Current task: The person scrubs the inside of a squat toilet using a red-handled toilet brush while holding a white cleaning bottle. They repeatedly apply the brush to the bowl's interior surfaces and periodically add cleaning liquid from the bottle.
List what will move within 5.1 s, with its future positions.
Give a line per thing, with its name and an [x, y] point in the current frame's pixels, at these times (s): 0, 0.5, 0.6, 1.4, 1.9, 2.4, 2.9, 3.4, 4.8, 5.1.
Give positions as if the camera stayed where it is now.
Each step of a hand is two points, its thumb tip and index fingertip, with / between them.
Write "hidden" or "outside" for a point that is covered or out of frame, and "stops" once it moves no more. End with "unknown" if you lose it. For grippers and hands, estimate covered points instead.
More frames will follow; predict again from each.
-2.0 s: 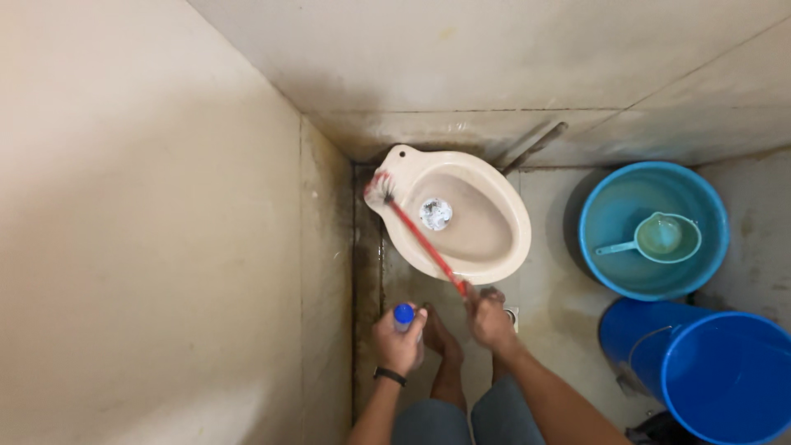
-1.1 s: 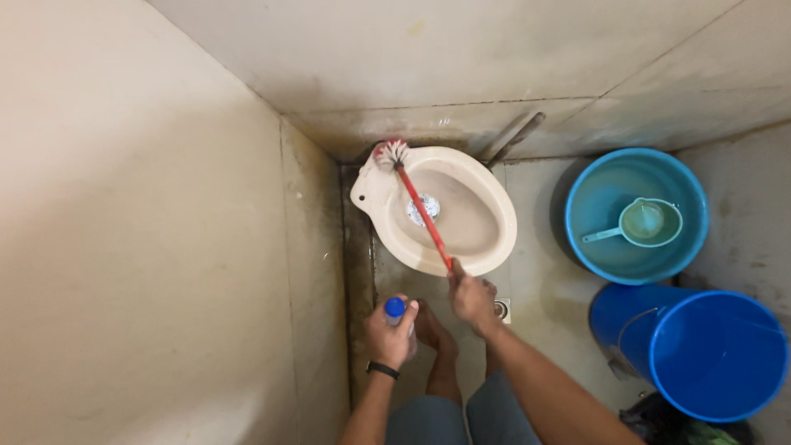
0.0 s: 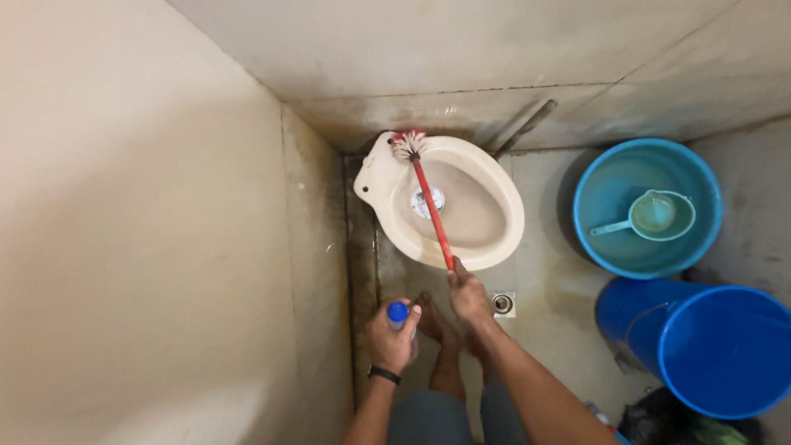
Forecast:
red-handled toilet brush: [436, 220] [417, 245] [421, 278] [418, 270] [422, 252] [418, 235] [423, 218] [398, 221] [386, 216] [418, 209]
white cleaning bottle with blue cap: [399, 324] [397, 317] [401, 328] [404, 335] [406, 325] [447, 301] [473, 317] [493, 359] [466, 189] [481, 191]
left hand: [417, 309]/[407, 305] [416, 307]/[408, 304] [420, 310]/[409, 306] [424, 316]/[411, 312] [424, 310]/[413, 306] [461, 285]/[451, 276] [451, 265]/[451, 260] [409, 259]/[398, 250] [385, 283]/[377, 252] [428, 258]/[413, 231]
right hand: [453, 283]/[456, 272] [437, 304]/[437, 307] [439, 329]/[437, 323] [439, 313]/[434, 310] [445, 297]/[440, 299] [454, 332]/[440, 284] [467, 337]/[464, 305] [471, 373]/[471, 340] [456, 210]/[478, 184] [472, 209]/[495, 183]

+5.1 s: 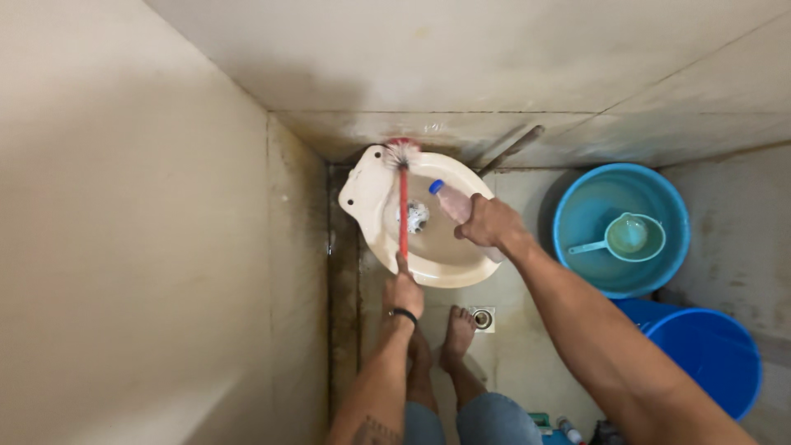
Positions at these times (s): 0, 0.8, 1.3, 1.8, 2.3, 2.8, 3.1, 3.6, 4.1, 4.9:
red-handled toilet brush: [403, 229] [460, 275] [450, 272] [442, 251] [438, 275] [444, 279] [441, 256] [461, 259] [435, 257] [394, 252]
white cleaning bottle with blue cap: [466, 215] [498, 283] [534, 318] [539, 330] [544, 326] [542, 327] [543, 323] [553, 324] [549, 322] [541, 323]
left hand: [412, 278]/[398, 250] [459, 318]/[460, 321] [453, 292]/[447, 294] [447, 268]/[444, 269] [437, 298]/[433, 288] [433, 307]/[435, 304] [452, 286]/[451, 266] [471, 275]/[477, 276] [433, 269]/[436, 273] [405, 275]/[400, 281]
right hand: [457, 233]/[479, 207] [491, 303]/[503, 279] [519, 336]/[533, 314] [520, 346]/[534, 330] [523, 340]/[541, 323] [521, 337]/[535, 316] [521, 333]/[540, 315] [530, 332]/[547, 318] [525, 329]/[543, 317] [517, 329]/[535, 312]

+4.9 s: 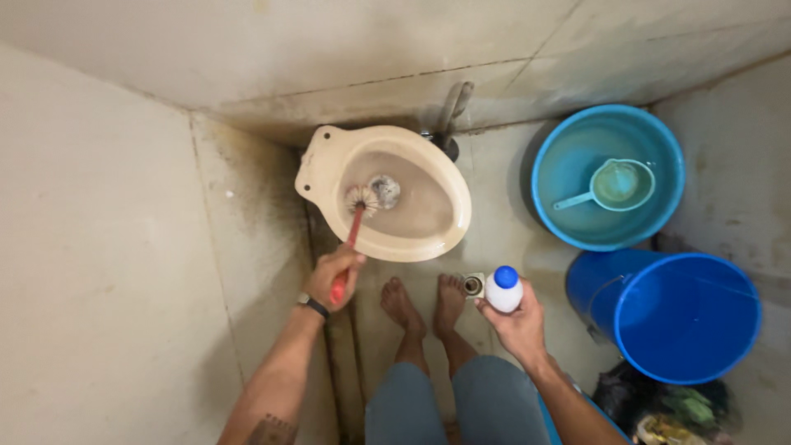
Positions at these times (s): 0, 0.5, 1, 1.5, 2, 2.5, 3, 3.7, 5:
red-handled toilet brush: [351, 241] [356, 281] [356, 277] [357, 285] [353, 296] [345, 293] [338, 271] [317, 261] [340, 256]
white cleaning bottle with blue cap: [503, 292] [506, 286] [474, 278] [477, 279] [497, 279] [487, 290] [484, 294] [459, 303] [458, 286]
left hand: [365, 262]/[361, 269] [379, 317]/[377, 327] [376, 313]/[375, 320] [374, 323]/[379, 325] [376, 337]/[374, 347] [367, 332]/[365, 333] [353, 323]/[353, 322] [324, 288]/[334, 287] [345, 302]/[344, 284]
right hand: [479, 301]/[497, 281] [480, 296]/[499, 276] [462, 296]/[480, 265] [464, 297]/[484, 267] [477, 294]/[503, 270] [466, 304]/[490, 280] [463, 308]/[487, 284] [441, 318]/[461, 288] [437, 300]/[455, 270]

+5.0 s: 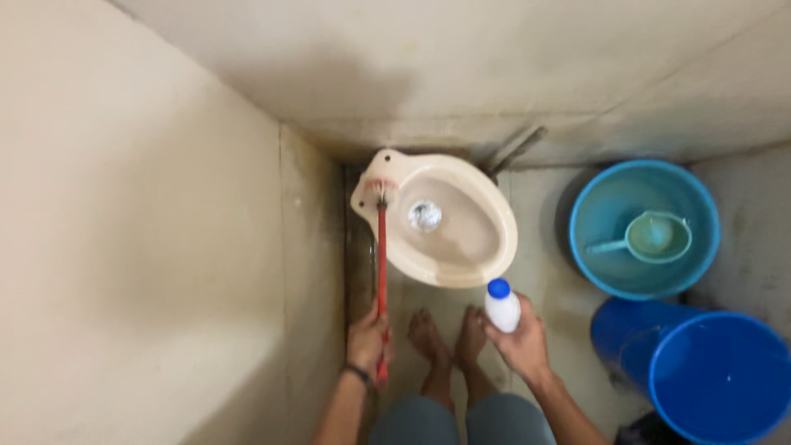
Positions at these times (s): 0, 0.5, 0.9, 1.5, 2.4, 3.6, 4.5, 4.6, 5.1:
red-handled toilet brush: [382, 269] [375, 295] [374, 281] [407, 250] [466, 273] [484, 270] [461, 314] [458, 299] [409, 290]
white cleaning bottle with blue cap: [503, 309] [512, 296] [515, 294] [542, 291] [545, 298] [557, 313] [540, 308] stops
left hand: [384, 316]/[384, 298] [379, 335]/[377, 332] [381, 331]/[376, 319] [416, 303]/[415, 289] [474, 304]/[466, 292] [488, 319]/[484, 302] [465, 359]/[463, 350] [460, 326]/[459, 324] [404, 320]/[405, 324]
right hand: [482, 321]/[500, 294] [494, 311]/[510, 281] [497, 309]/[515, 279] [520, 306]/[541, 283] [525, 314]/[546, 291] [538, 328]/[556, 300] [529, 327]/[542, 293] stops

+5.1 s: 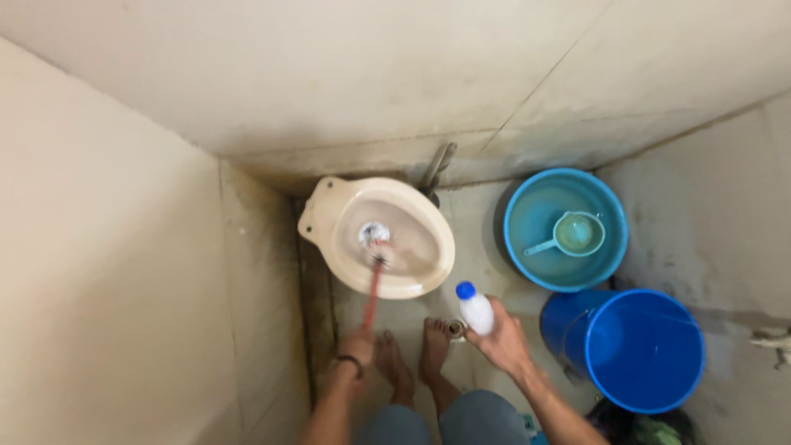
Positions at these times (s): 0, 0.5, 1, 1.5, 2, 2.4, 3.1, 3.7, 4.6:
red-handled toilet brush: [371, 309] [402, 298] [393, 297] [360, 297] [370, 306] [394, 317] [359, 304] [375, 313] [401, 306]
white cleaning bottle with blue cap: [477, 313] [470, 327] [461, 332] [462, 332] [473, 332] [484, 324] [487, 316] [483, 312] [474, 316]
left hand: [367, 339]/[369, 342] [398, 324]/[401, 325] [391, 327]/[393, 323] [352, 327]/[352, 320] [367, 341]/[366, 338] [391, 351]/[391, 347] [373, 343]/[370, 344] [380, 342]/[377, 345] [406, 327]/[408, 326]
right hand: [466, 331]/[480, 298] [454, 343]/[468, 314] [444, 345]/[463, 318] [445, 345]/[462, 319] [454, 346]/[473, 318] [465, 340]/[482, 310] [473, 336]/[485, 304] [469, 333]/[482, 300] [462, 337]/[472, 304]

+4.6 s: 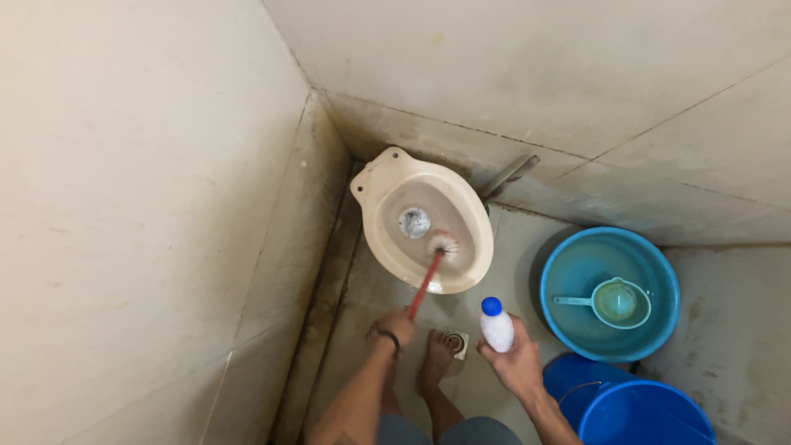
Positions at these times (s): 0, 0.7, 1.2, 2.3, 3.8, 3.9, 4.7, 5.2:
red-handled toilet brush: [420, 294] [440, 283] [449, 287] [419, 300] [446, 217] [452, 226] [471, 255] [481, 297]
white cleaning bottle with blue cap: [497, 329] [504, 331] [514, 325] [504, 319] [532, 243] [543, 256] [507, 230] [520, 264]
left hand: [419, 316]/[420, 316] [439, 322]/[438, 317] [447, 327]/[443, 314] [424, 344]/[420, 327] [460, 265]/[444, 249] [474, 286]/[451, 260] [494, 308]/[477, 289] [493, 335]/[488, 312]
right hand: [478, 344]/[498, 317] [486, 346]/[508, 320] [494, 339]/[513, 322] [481, 332]/[504, 319] [518, 262]/[533, 235] [530, 274]/[542, 248] [500, 247]/[500, 210] [508, 281]/[521, 248]

